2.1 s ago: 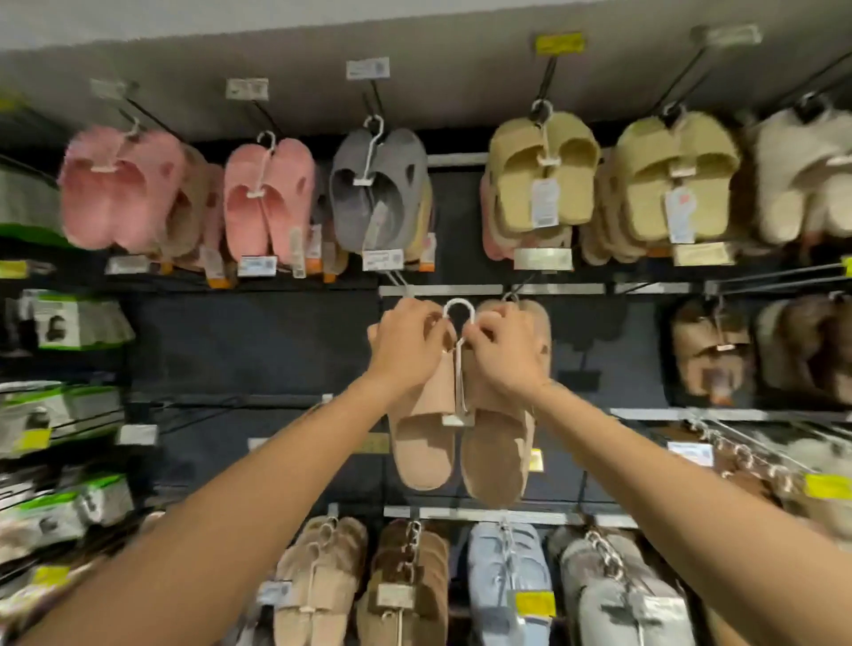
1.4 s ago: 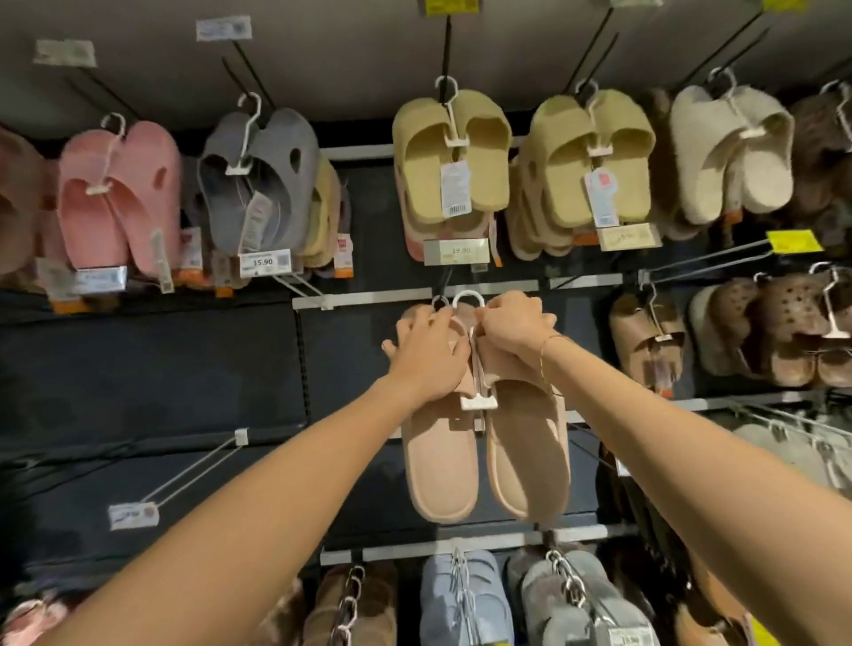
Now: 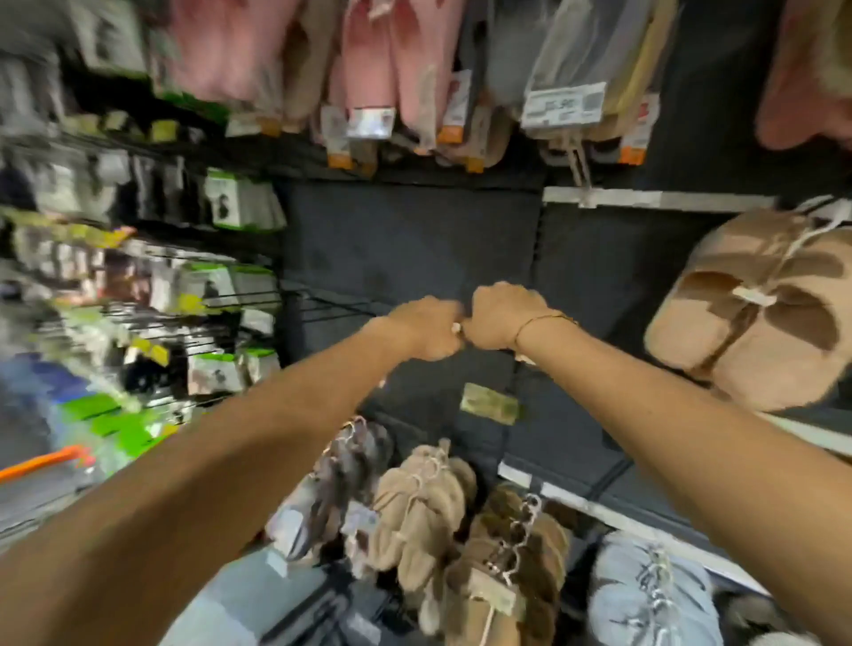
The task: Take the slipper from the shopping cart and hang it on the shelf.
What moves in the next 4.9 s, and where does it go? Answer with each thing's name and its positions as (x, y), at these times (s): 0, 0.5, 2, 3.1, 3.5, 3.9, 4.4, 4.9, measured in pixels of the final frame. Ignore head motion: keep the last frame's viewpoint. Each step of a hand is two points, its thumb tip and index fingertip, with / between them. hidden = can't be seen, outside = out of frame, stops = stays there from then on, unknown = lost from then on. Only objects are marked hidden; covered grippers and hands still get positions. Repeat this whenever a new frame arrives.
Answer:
left hand: (468, 338)/(464, 332) outside (78, 420)/(77, 411) outside outside outside (842, 219)/(845, 211) (441, 494)/(439, 485)
right hand: (466, 324)/(479, 320) outside (133, 422)/(139, 422) outside outside outside outside (443, 471)/(446, 472)

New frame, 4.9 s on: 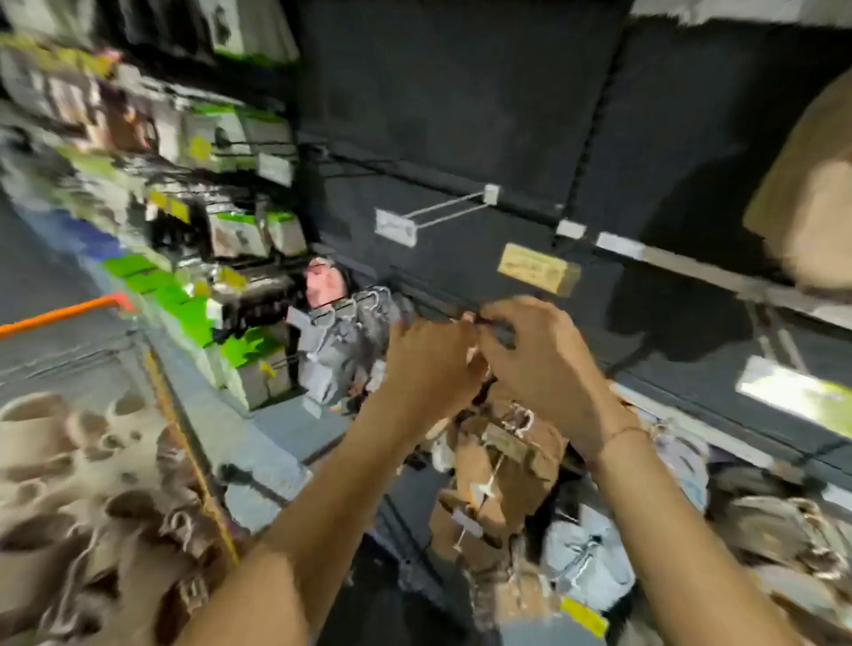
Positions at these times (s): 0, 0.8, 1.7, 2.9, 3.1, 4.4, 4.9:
left hand: (477, 349)/(474, 342) (31, 599)/(38, 595) (15, 531)/(10, 533) outside outside (280, 409)/(285, 418) (18, 554)/(19, 562)
right hand: (483, 325)/(485, 328) (62, 592)/(83, 568) (45, 574)/(56, 534) outside outside (318, 399)/(322, 394) (106, 533)/(109, 533)

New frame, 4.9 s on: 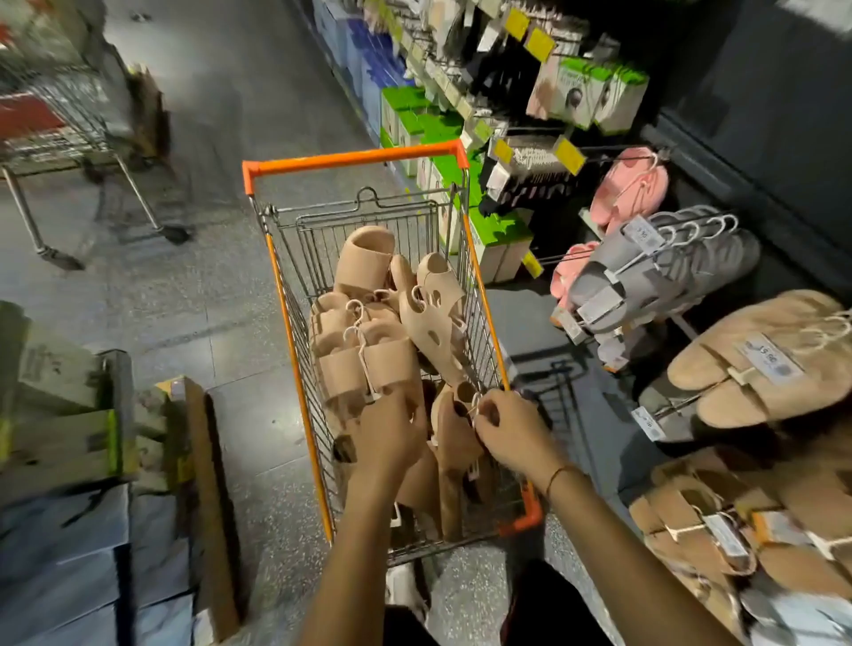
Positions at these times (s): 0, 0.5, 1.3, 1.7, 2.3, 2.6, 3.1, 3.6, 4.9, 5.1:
dark brown slipper pair on hanger: (457, 453) (457, 411) (463, 349) (443, 231) outside outside outside outside outside outside
left hand: (419, 402)/(417, 409) (482, 385)/(480, 384) (468, 334)/(470, 338) (452, 218)/(452, 208) outside outside outside unknown
right hand: (477, 415)/(477, 415) (481, 429)/(461, 428) (479, 344)/(459, 333) (449, 245)/(445, 246) outside outside outside unknown

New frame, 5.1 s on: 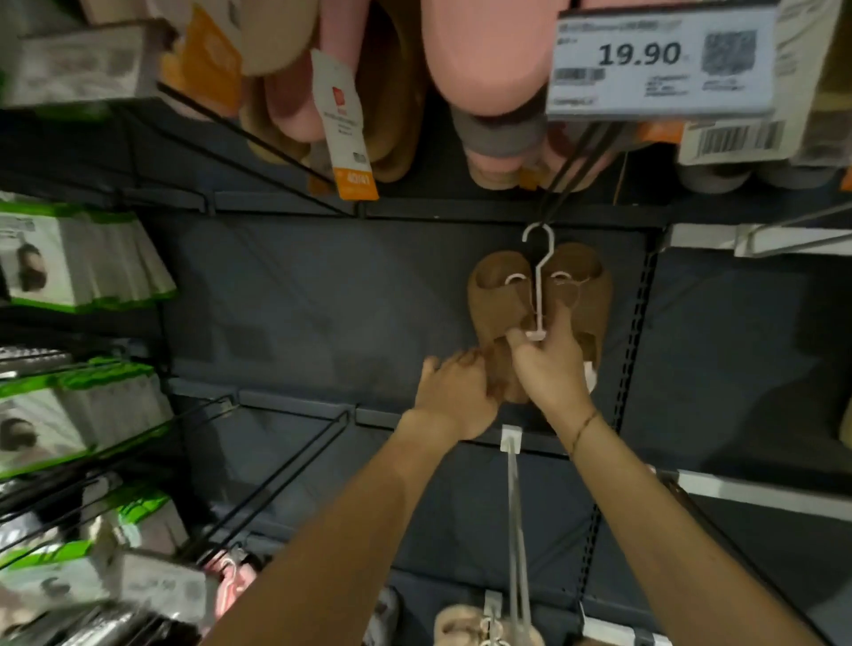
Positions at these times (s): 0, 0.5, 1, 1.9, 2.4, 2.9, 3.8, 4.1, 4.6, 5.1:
cream slipper pair with side holes: hidden hidden hidden outside hidden outside (577, 430) (583, 391) (595, 383) (531, 350)
left hand: (494, 383)/(491, 364) outside unknown
right hand: (511, 329)/(526, 302) outside unknown

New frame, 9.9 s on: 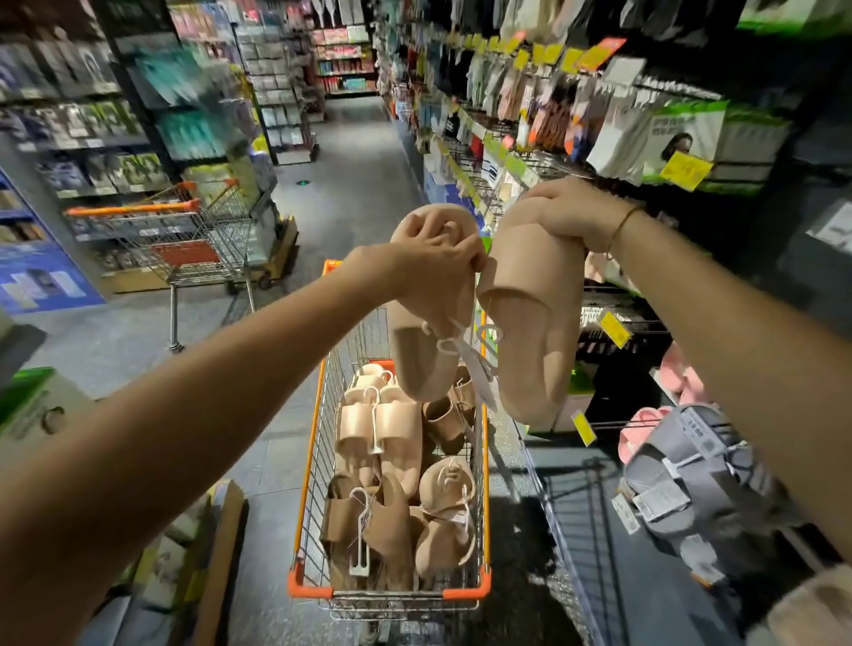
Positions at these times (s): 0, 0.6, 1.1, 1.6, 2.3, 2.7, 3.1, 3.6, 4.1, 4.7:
beige wide-strap slipper pair: (485, 304) (427, 286) (401, 290) (421, 269) outside hidden hidden hidden hidden hidden
left hand: (458, 336)/(476, 258) (415, 193)/(421, 212) (384, 163)/(371, 192) (418, 136)/(397, 167) outside unknown
right hand: (534, 216)/(514, 213) (453, 191)/(442, 176) (411, 208)/(405, 199) (415, 161)/(440, 193) outside unknown

